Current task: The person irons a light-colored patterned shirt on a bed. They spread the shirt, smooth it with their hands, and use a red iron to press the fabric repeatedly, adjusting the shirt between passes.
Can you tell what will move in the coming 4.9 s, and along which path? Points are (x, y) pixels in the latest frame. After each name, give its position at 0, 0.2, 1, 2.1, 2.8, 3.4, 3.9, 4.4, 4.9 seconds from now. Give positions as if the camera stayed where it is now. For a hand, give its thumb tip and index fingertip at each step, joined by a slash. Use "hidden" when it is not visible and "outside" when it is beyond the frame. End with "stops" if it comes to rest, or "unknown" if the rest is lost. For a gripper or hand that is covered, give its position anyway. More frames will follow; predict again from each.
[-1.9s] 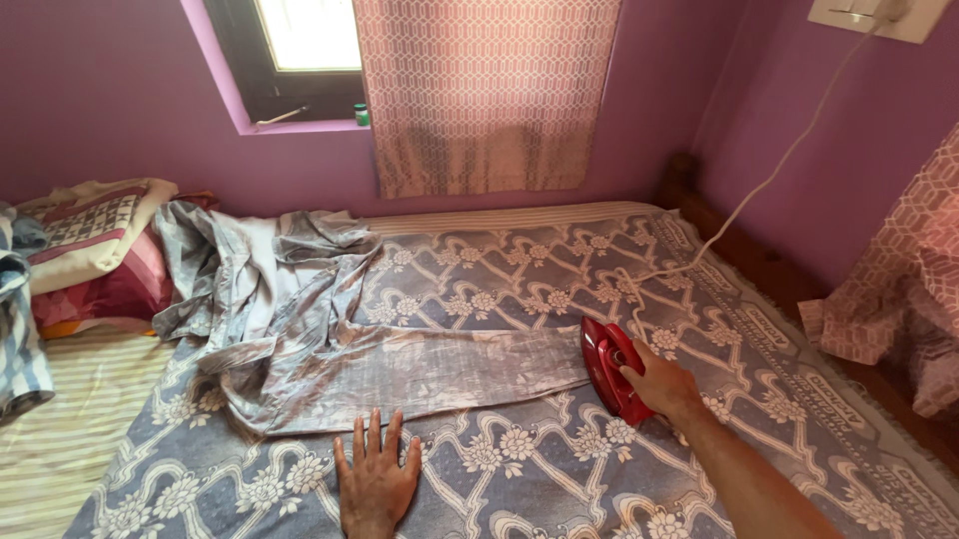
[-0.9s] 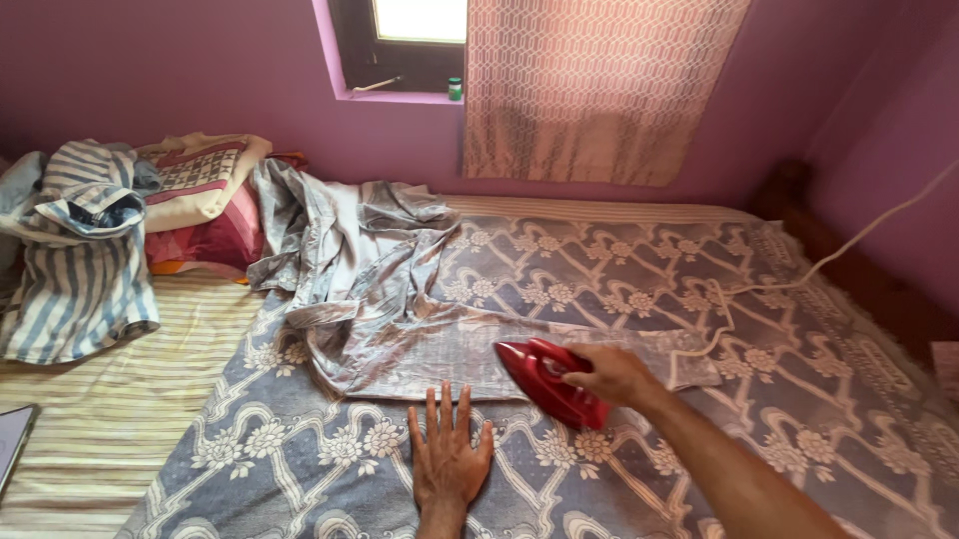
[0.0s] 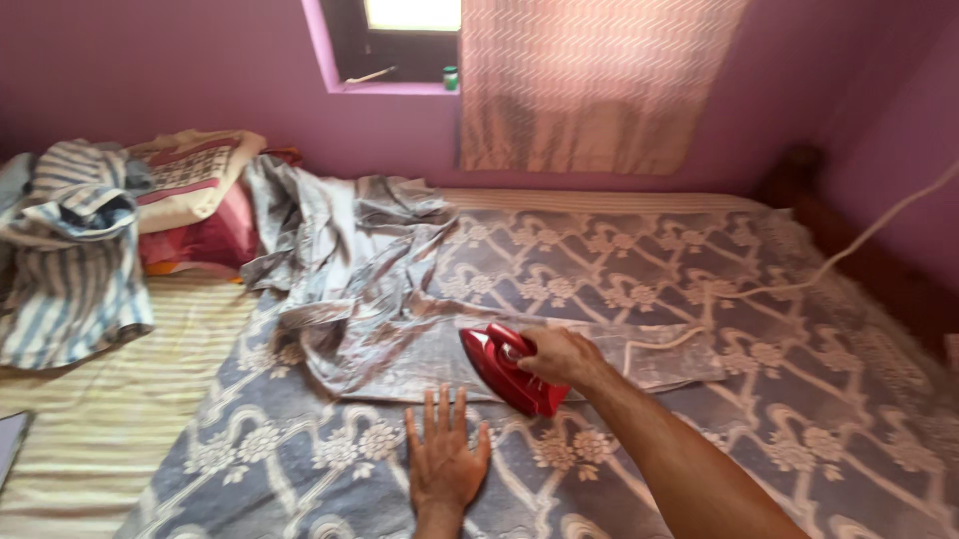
red electric iron: (514, 370) (553, 384) (600, 380) (847, 442) (900, 463) stops
light grey patterned shirt: (375, 296) (375, 296) (375, 296) (375, 296) (374, 308) (373, 306) (379, 298) (378, 298) (436, 325)
left hand: (484, 427)/(458, 388) (482, 429)/(456, 387) (484, 429)/(459, 391) (475, 419)/(480, 390) (420, 418)/(423, 406) (455, 449)/(456, 420) (441, 430)/(439, 398) (420, 386)/(423, 389) (537, 397)/(557, 413)
right hand: (522, 365)/(518, 348) (567, 380)/(569, 364) (606, 373)/(613, 355) (880, 432)/(897, 407) (661, 429)/(650, 410) (602, 484)/(591, 439) (628, 508)/(618, 451) (624, 506)/(614, 440) (554, 412)/(574, 365)

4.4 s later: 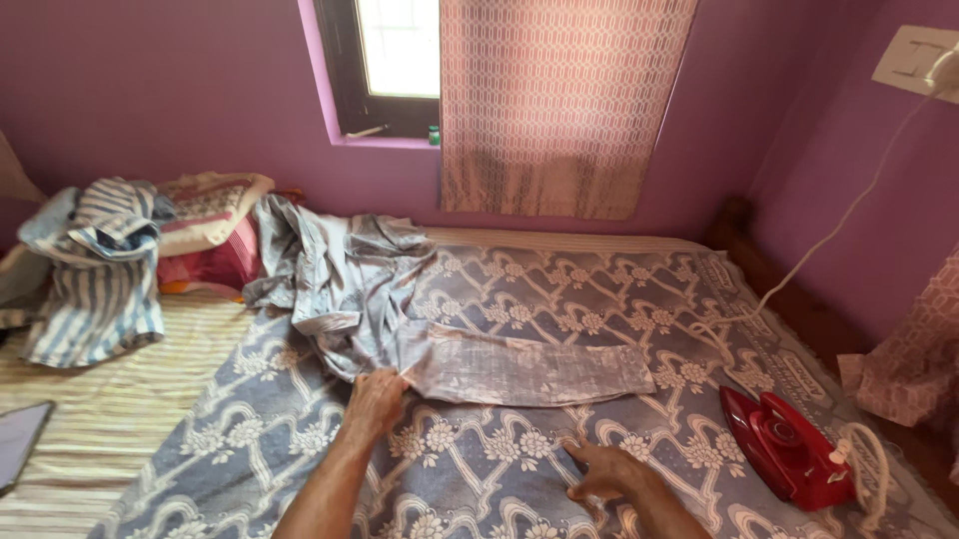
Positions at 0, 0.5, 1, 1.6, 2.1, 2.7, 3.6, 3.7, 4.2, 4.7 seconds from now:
light grey patterned shirt: (367, 317) (406, 333) (410, 342) (420, 350) (399, 368) (396, 380) (260, 394) (277, 395) (306, 383) (309, 390)
left hand: (400, 394)/(403, 397) (485, 386)/(501, 400) (495, 392)/(501, 374) (468, 370)/(475, 335) (384, 401)/(386, 371) (297, 373)/(292, 380) (241, 335)/(229, 329) (268, 351)/(252, 354) (410, 379)/(413, 354) (397, 418)/(363, 396)
right hand: (573, 500)/(570, 444) (505, 406)/(523, 368) (542, 405)/(542, 369) (551, 435)/(544, 417) (616, 387)/(619, 379) (646, 427)/(659, 428) (654, 357)/(650, 350) (675, 381)/(667, 380) (629, 402)/(665, 384) (653, 424)/(667, 424)

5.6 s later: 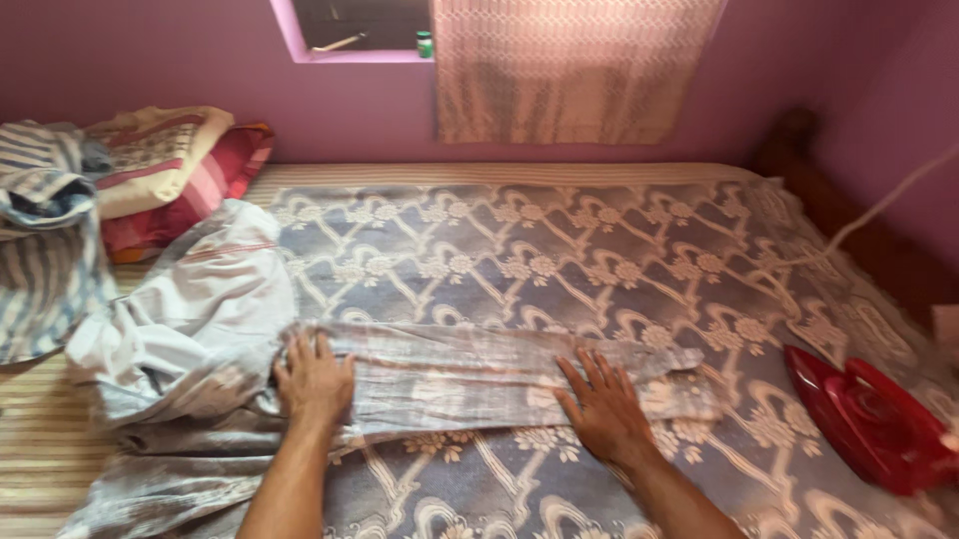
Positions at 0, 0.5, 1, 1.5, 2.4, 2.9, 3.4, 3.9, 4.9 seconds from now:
red electric iron: (869, 422) (869, 422) (869, 422) (880, 423) (495, 407) (407, 379) (399, 375) (523, 399) (466, 360)
left hand: (360, 355)/(328, 330) (440, 412)/(415, 375) (665, 426)/(641, 378) (747, 472)/(722, 416) (434, 478)/(370, 411) (435, 479)/(367, 414) (433, 478)/(366, 411) (425, 477)/(364, 410) (466, 470)/(414, 401)
right hand: (557, 393)/(561, 358) (629, 413)/(644, 374) (825, 413)/(830, 375) (929, 445)/(948, 432) (522, 406)/(522, 389) (413, 382)/(425, 371) (400, 378)/(401, 361) (537, 410)/(536, 381) (476, 364)/(475, 346)

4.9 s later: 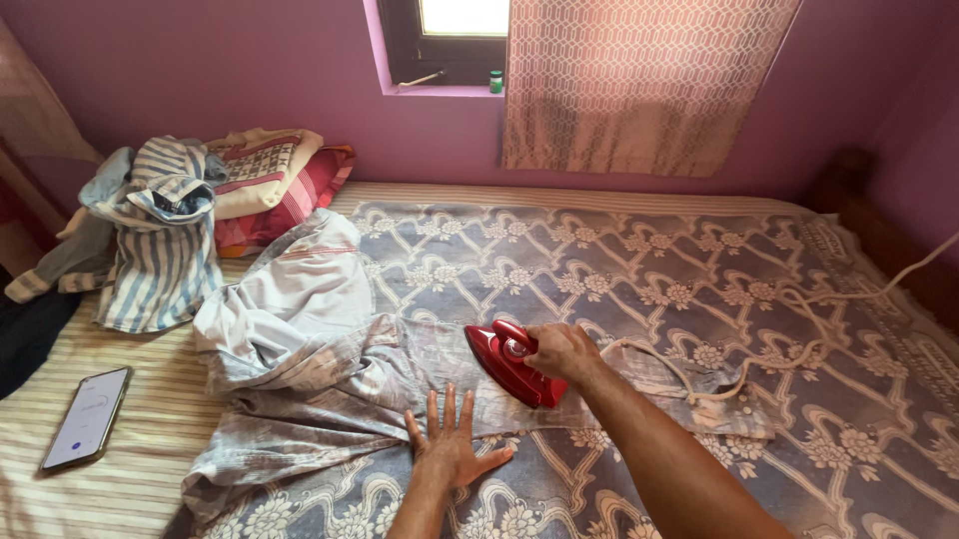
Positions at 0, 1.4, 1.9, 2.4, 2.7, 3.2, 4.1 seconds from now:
red electric iron: (514, 362) (438, 356) (532, 415) (666, 411) (635, 386) (649, 379) (634, 374)
left hand: (511, 458)/(466, 393) (462, 443)/(417, 394) (458, 444)/(415, 396) (501, 424)/(467, 383) (503, 425)/(474, 384) stops
right hand: (526, 363)/(524, 348) (436, 352)/(450, 342) (551, 409)/(547, 392) (689, 412)/(687, 393) (654, 388)/(648, 367) (683, 373)/(667, 356) (661, 366)/(656, 361)

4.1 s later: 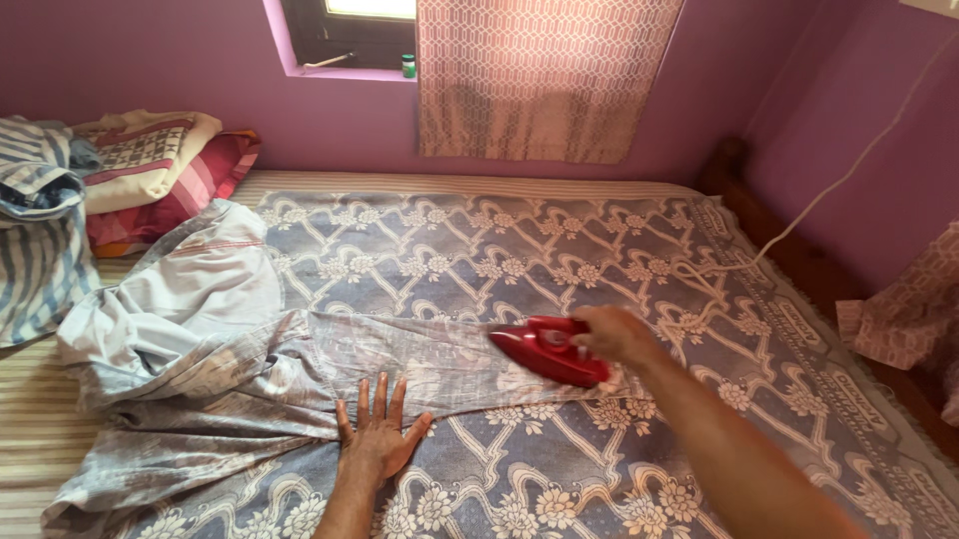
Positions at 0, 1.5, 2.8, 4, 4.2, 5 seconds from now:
red electric iron: (550, 352) (513, 350) (492, 348) (639, 370) stops
left hand: (430, 418)/(401, 381) (430, 417)/(400, 381) (431, 417)/(400, 380) (426, 415)/(396, 378) (424, 411)/(394, 378) (589, 411)/(572, 377)
right hand: (573, 342)/(569, 338) (538, 346)/(543, 336) (513, 337)/(515, 335) (659, 370)/(659, 352) (656, 368)/(656, 354) (651, 371)/(655, 362)

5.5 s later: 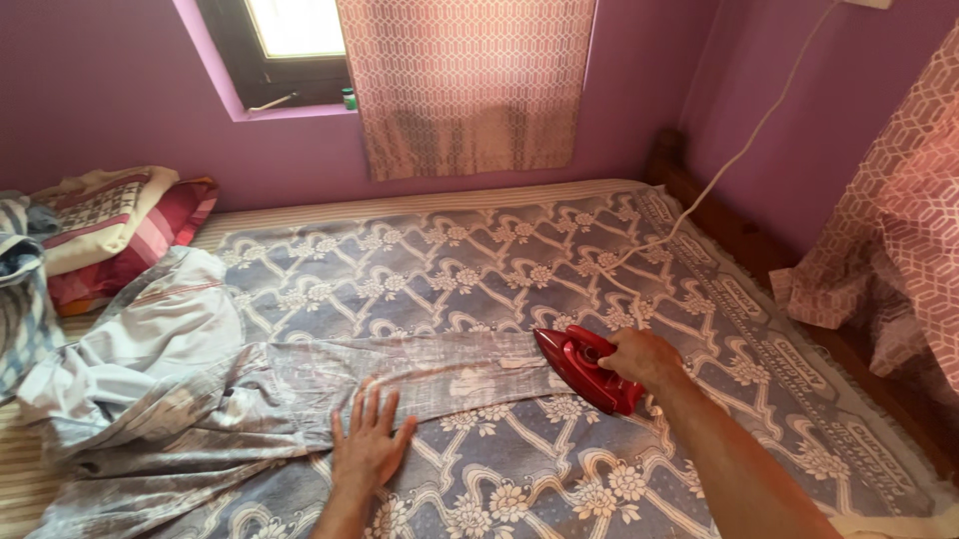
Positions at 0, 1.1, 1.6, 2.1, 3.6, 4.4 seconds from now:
red electric iron: (589, 370) (515, 374) (529, 370) (551, 370) (619, 324) (619, 324)
right hand: (601, 366)/(603, 353) (534, 367)/(535, 362) (528, 363)/(540, 353) (556, 350)/(572, 349) (574, 364)/(576, 353) (533, 380)/(537, 351)

